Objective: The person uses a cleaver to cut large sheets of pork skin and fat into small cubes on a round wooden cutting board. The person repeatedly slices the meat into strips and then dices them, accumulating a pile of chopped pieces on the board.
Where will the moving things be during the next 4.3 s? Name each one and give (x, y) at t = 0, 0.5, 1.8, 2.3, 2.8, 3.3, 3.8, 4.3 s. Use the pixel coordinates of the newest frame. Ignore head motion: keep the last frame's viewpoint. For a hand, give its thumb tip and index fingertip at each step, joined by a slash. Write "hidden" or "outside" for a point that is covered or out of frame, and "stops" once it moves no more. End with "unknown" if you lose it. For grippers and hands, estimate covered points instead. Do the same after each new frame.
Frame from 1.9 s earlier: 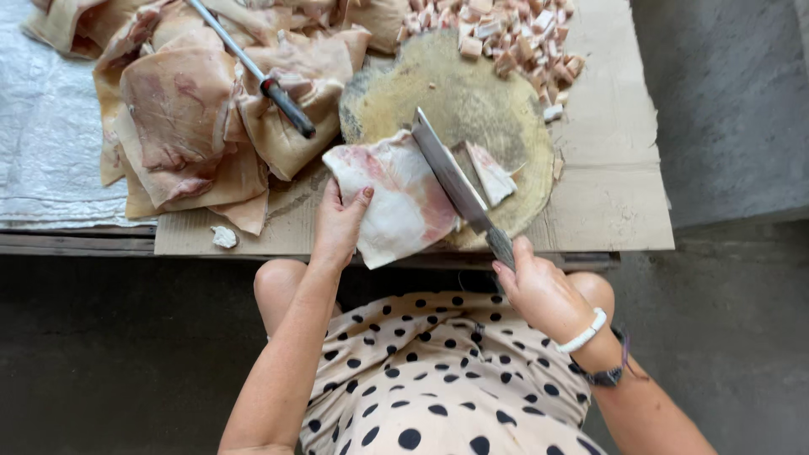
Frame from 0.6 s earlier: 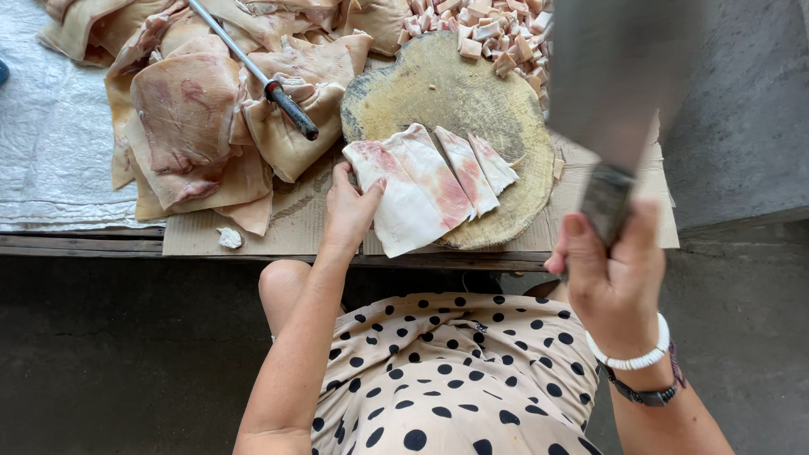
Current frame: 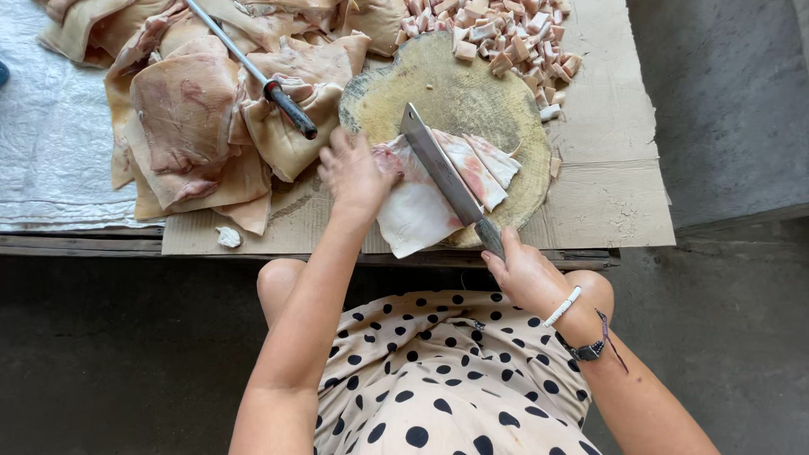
steel cleaver: (449, 179) (460, 186) (437, 166) (493, 225) (460, 198) (497, 160) (498, 184) (488, 171)
white sheet of pork skin: (411, 202) (419, 215) (424, 220) (420, 224) (442, 239) (483, 232) (397, 151) (391, 145)
small triangular pork skin piece: (496, 162) (496, 162) (496, 162) (496, 162) (496, 162) (532, 140) stops
tapered pork skin strip: (473, 171) (473, 171) (473, 171) (473, 171) (473, 171) (527, 161) (524, 171) (524, 171)
long pork skin strip: hidden hidden (455, 161) (455, 161) (455, 161) (535, 162) (510, 170) (510, 170)
left hand: (397, 169)/(365, 138) (415, 182)/(417, 155) (446, 219)/(438, 217) (398, 193)/(400, 193) (441, 223)/(440, 220) (487, 250)/(477, 234) (417, 187)/(401, 141) (397, 201)/(405, 193)
right hand: (485, 256)/(505, 247) (490, 257)/(507, 250) (476, 235)/(491, 218) (547, 293)/(566, 284) (523, 263)/(537, 255) (533, 231)/(544, 232) (525, 277)/(531, 278) (515, 264)/(529, 273)

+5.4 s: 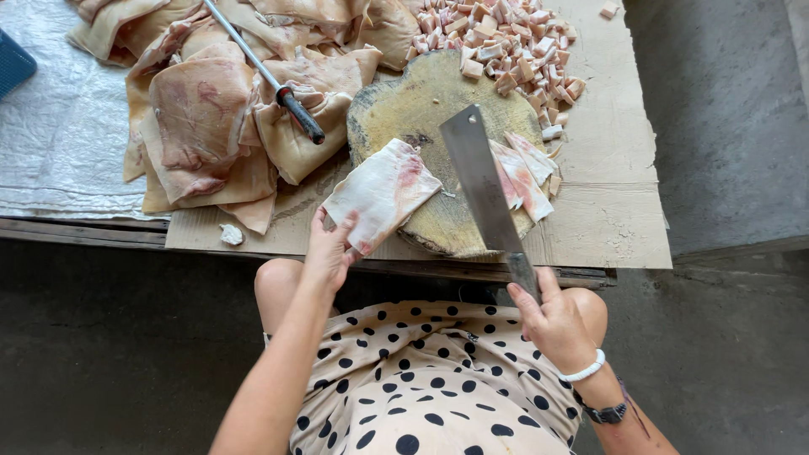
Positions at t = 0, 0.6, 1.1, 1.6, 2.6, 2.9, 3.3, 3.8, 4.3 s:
steel cleaver: (485, 192) (452, 194) (598, 123) (477, 202) (474, 174) (553, 135) (471, 236) (469, 242) (497, 159)
white sheet of pork skin: (382, 195) (398, 211) (409, 209) (395, 218) (415, 209) (417, 209) (407, 213) (408, 216) (434, 199)
left hand: (346, 210)/(331, 200) (380, 214)/(374, 227) (381, 218)/(378, 214) (378, 224)/(374, 214) (404, 220)/(382, 198) (404, 219)/(380, 196) (396, 227)/(379, 202) (391, 232)/(378, 209) (409, 208)/(387, 179)
right hand: (512, 289)/(520, 290) (486, 289)/(499, 288) (549, 251)/(559, 251) (500, 282)/(508, 289) (501, 264)/(511, 269) (538, 264)/(552, 263) (508, 323)/(525, 320) (509, 331)/(527, 320) (532, 284)/(544, 281)

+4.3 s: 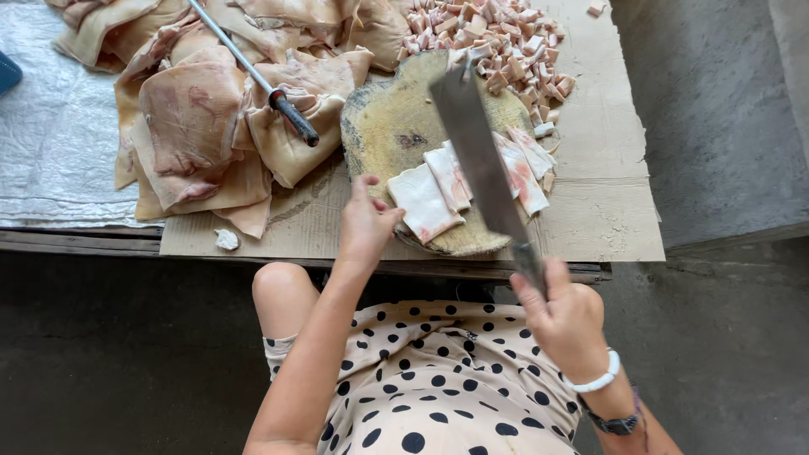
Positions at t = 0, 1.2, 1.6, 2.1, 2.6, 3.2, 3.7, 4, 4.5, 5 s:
steel cleaver: (482, 162) (440, 206) (458, 252) (433, 209) (452, 234) (464, 200) (455, 200) (453, 237) (445, 238) (442, 238)
white sheet of pork skin: (423, 203) (418, 224) (416, 225) (397, 197) (411, 203) (403, 226) (411, 220) (407, 227) (410, 229) (407, 234)
short pinkish pork skin strip: (460, 179) (460, 179) (460, 179) (460, 179) (460, 179) (475, 169) stops
left hand: (398, 213)/(376, 185) (403, 201)/(402, 189) (412, 218)/(407, 202) (397, 203)/(372, 159) (409, 206)/(405, 188) (396, 232)/(390, 210) (398, 237)/(385, 222) (392, 239)/(384, 227) (399, 239)/(391, 230) (402, 235)/(386, 226)
right hand: (520, 282)/(533, 279) (483, 284)/(499, 282) (502, 333)/(518, 322) (476, 285)/(492, 274) (490, 314)/(507, 307) (498, 281)/(513, 285) (498, 298)/(509, 293) (496, 313)/(513, 307) (490, 315)/(508, 305) (487, 312)/(504, 303)

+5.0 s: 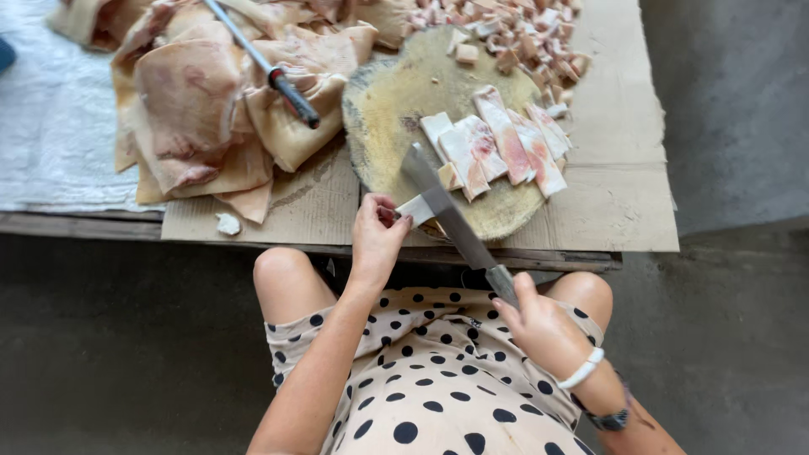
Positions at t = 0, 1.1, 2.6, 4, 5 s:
steel cleaver: (451, 215) (583, 168) (465, 189) (457, 202) (447, 202)
white sheet of pork skin: (415, 210) (433, 182) hidden hidden hidden
short white pork skin strip: (440, 136) (449, 133) (406, 202) (400, 190) (411, 189)
left hand: (409, 211)/(392, 201) (453, 129)/(434, 110) (383, 212)/(372, 201) (408, 196)/(383, 161) (406, 205)/(399, 181)
right hand: (496, 293)/(514, 284) (592, 287)/(593, 287) (502, 288)/(519, 278) (504, 292)/(521, 286) (501, 290)/(515, 286)

